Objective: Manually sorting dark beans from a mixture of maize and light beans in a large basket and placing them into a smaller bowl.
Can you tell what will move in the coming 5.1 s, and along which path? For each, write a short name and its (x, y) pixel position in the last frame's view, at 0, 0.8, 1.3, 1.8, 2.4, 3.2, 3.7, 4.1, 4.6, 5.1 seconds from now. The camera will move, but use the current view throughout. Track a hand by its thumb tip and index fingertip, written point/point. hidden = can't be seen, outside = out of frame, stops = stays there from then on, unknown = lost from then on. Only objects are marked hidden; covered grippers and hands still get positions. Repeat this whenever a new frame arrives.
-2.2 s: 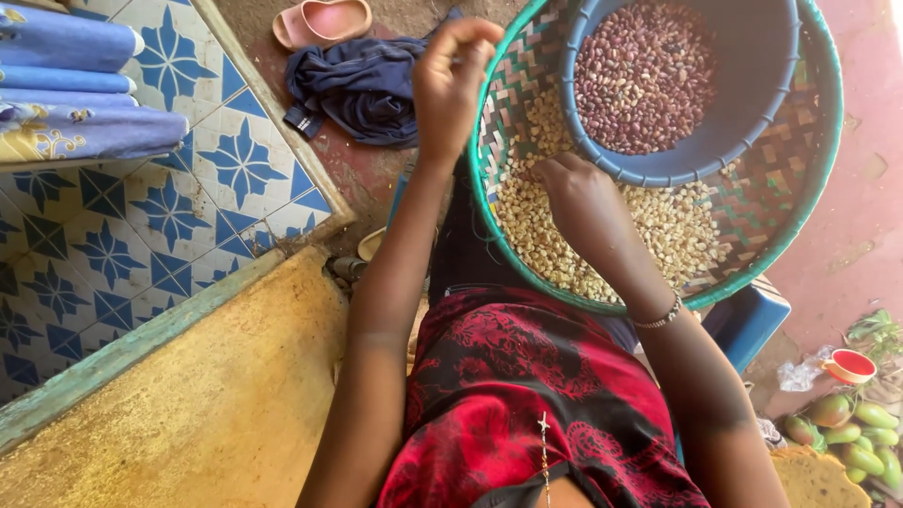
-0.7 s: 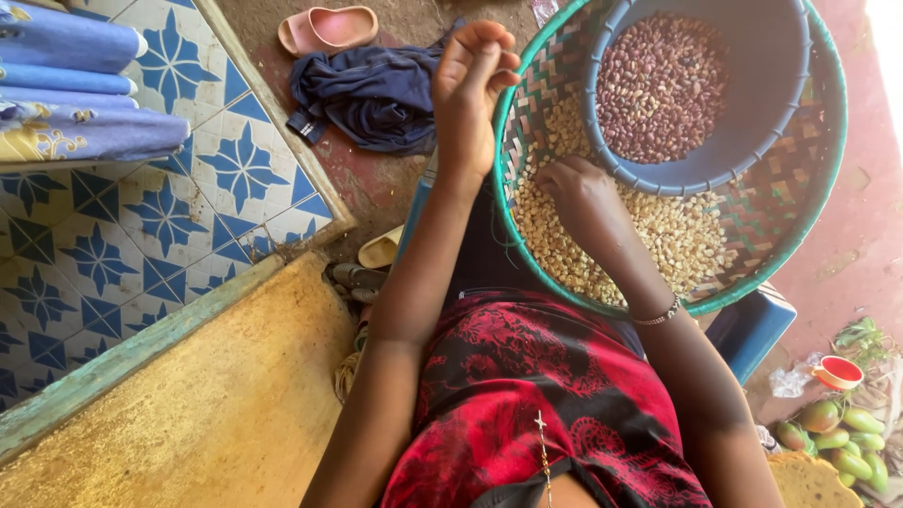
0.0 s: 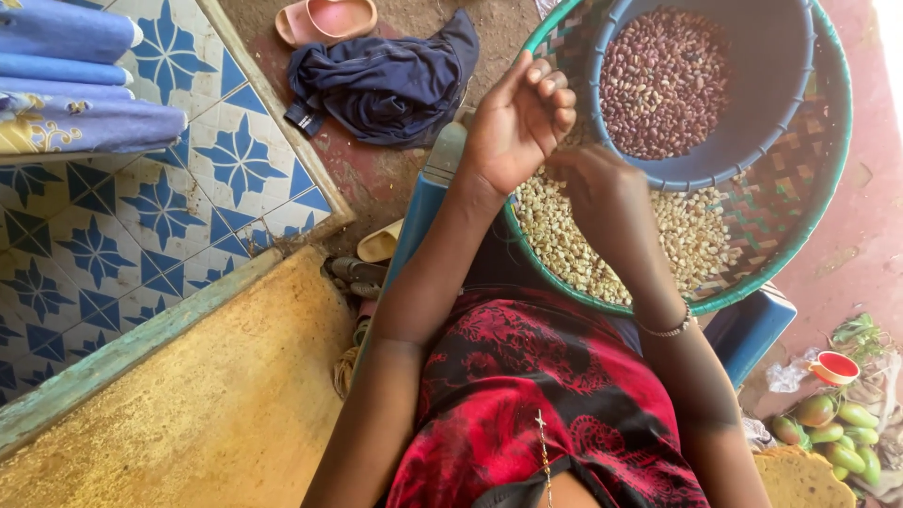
left hand: (526, 55)/(531, 83) (502, 34)/(500, 67) (529, 41)/(530, 69) (561, 104)/(568, 123) (565, 101)/(573, 118) (584, 507)/outside (568, 487)/(590, 502) (591, 496)/(607, 504) (563, 106)/(579, 113) (540, 103)/(559, 109)
right hand: (565, 166)/(547, 164) (537, 172)/(539, 164) (552, 188)/(549, 181) (583, 178)/(590, 166) (614, 170)/(616, 179) (580, 188)/(571, 174) (541, 181)/(541, 176) (575, 214)/(568, 210) (620, 237)/(613, 231) (635, 228)/(613, 227)

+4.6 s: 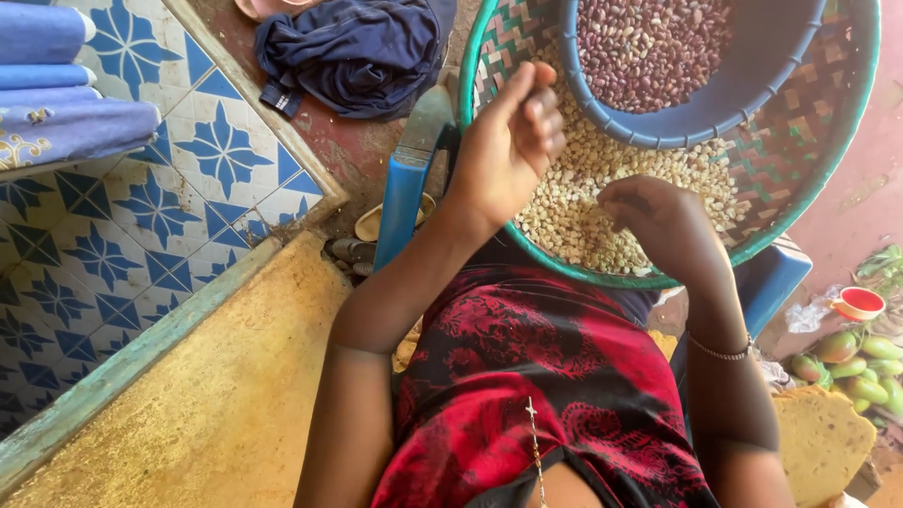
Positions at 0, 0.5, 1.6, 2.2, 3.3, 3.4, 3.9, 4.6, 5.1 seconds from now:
left hand: (527, 73)/(547, 80) (510, 67)/(532, 71) (512, 64)/(531, 77) (512, 63)/(516, 92) (510, 67)/(523, 82) (513, 67)/(526, 84) (487, 40)/(501, 71) (487, 39)/(499, 67) (493, 46)/(502, 72)
right hand: (610, 207)/(603, 201) (625, 198)/(602, 198) (554, 160)/(555, 141) (553, 169)/(551, 151) (611, 169)/(613, 162) (591, 169)/(585, 151) (516, 185)/(524, 107) (532, 236)/(525, 229) (622, 244)/(627, 244)

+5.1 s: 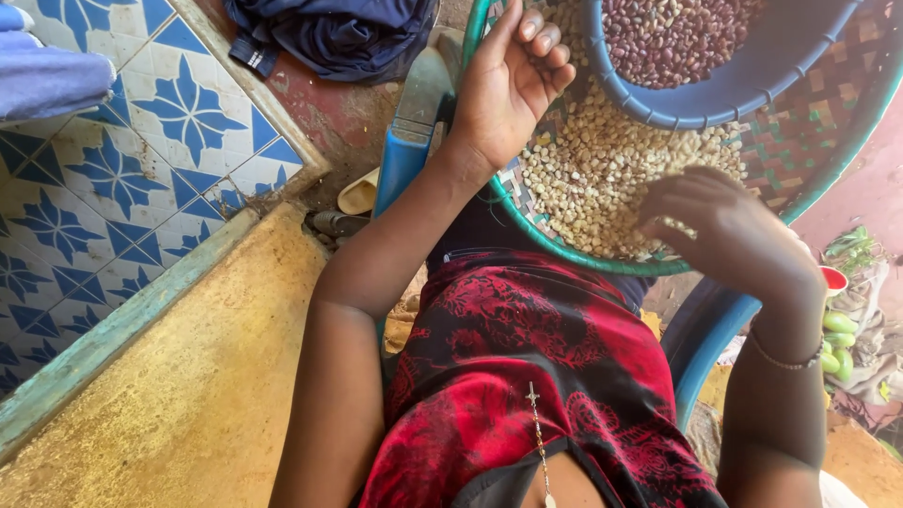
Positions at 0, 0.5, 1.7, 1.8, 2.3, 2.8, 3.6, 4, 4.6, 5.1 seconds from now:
left hand: (516, 8)/(524, 39) (525, 9)/(527, 47) (528, 15)/(528, 49) stops
right hand: (640, 233)/(644, 233) (583, 214)/(579, 185) (657, 189)/(647, 176) (653, 186)/(645, 176) (649, 176)/(639, 176) (644, 176)/(617, 177) (617, 169)/(612, 157) (616, 169)/(609, 170) (647, 145)/(630, 129) (616, 149)/(615, 140)

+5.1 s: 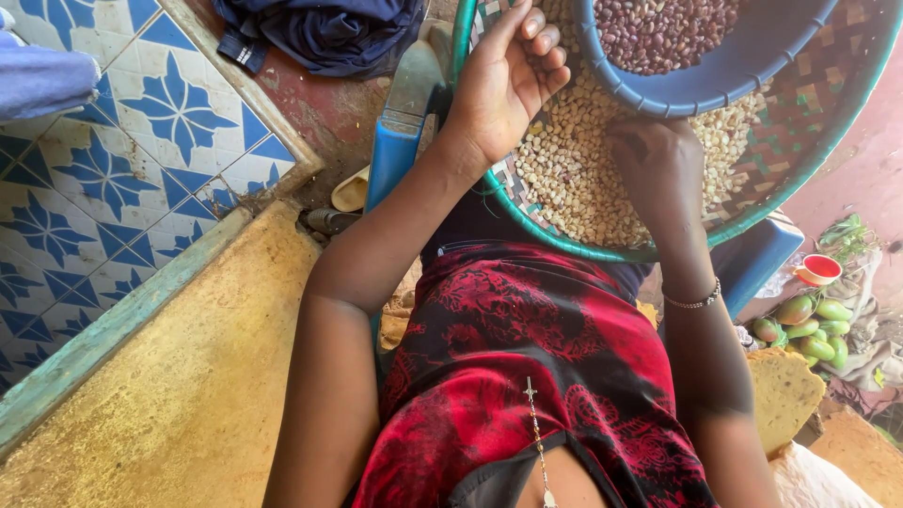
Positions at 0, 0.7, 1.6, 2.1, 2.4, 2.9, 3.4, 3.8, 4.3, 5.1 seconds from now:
left hand: (525, 2)/(524, 35) (523, 3)/(524, 37) (524, 5)/(524, 35) (525, 8)/(523, 37) (526, 9)/(524, 38) (528, 11)/(526, 37) (528, 12)/(526, 37) (529, 13)/(526, 38) (528, 12)/(526, 37) (555, 58)/(569, 68)
right hand: (611, 139)/(609, 130) (565, 188)/(562, 171) (574, 183)/(565, 173) (561, 191)/(559, 174) (560, 188)/(558, 182) (554, 194)/(555, 181) (553, 190)/(555, 178) (551, 189)/(553, 181) (594, 183)/(593, 174) (652, 159)/(627, 159)

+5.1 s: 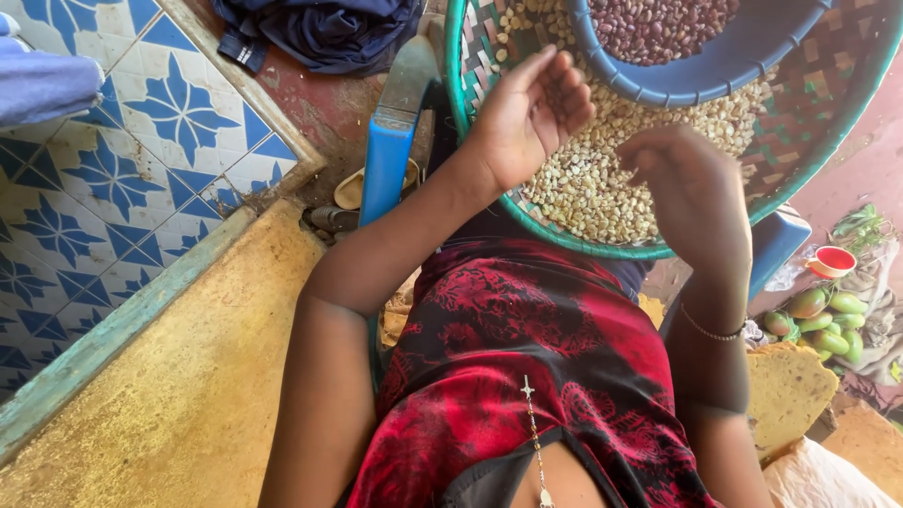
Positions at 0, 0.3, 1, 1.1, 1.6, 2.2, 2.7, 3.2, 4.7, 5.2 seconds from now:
handful of dark beans: (559, 104) (548, 98) (548, 95) (547, 95) stops
left hand: (551, 51)/(566, 61) (544, 48)/(554, 59) (543, 45)/(553, 56) stops
right hand: (651, 153)/(625, 154) (587, 226)/(585, 185) (649, 191)/(641, 155) (655, 187)/(649, 152) (711, 171)/(693, 134) (611, 156)/(605, 161) (611, 206)/(596, 212) (659, 155)/(629, 157) (613, 162)/(603, 141) (616, 181)/(602, 174)

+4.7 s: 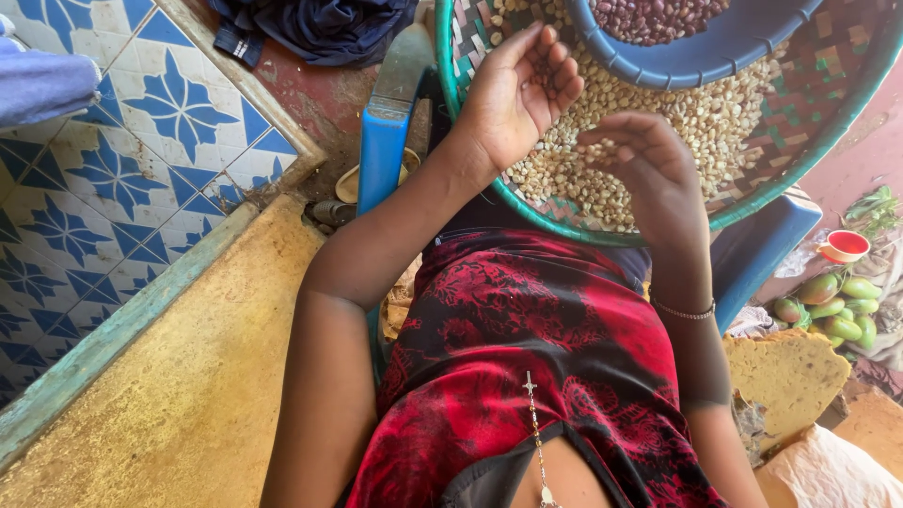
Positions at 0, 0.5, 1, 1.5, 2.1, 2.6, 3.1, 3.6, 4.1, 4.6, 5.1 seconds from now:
handful of dark beans: (543, 76) (543, 74) (542, 73) (539, 68) (540, 71) (536, 69) (534, 58) (530, 53) (532, 58) (532, 57) (565, 118)
left hand: (538, 26)/(551, 35) (537, 25)/(550, 34) (537, 25)/(548, 34) (530, 22)/(541, 31) (529, 25)/(542, 34) (525, 23)/(536, 34) (519, 6)/(532, 19) (518, 4)/(531, 17) (520, 8)/(533, 21) (521, 7)/(534, 19) (569, 70)/(596, 71)
right hand: (615, 148)/(603, 126) (618, 168)/(604, 161) (646, 157)/(622, 135) (610, 165)/(601, 151) (586, 229)/(579, 215) (621, 148)/(621, 118) (553, 142)/(550, 135) (592, 138)/(598, 126) (618, 196)/(616, 189) (623, 185)/(623, 190) (632, 167)/(607, 130)

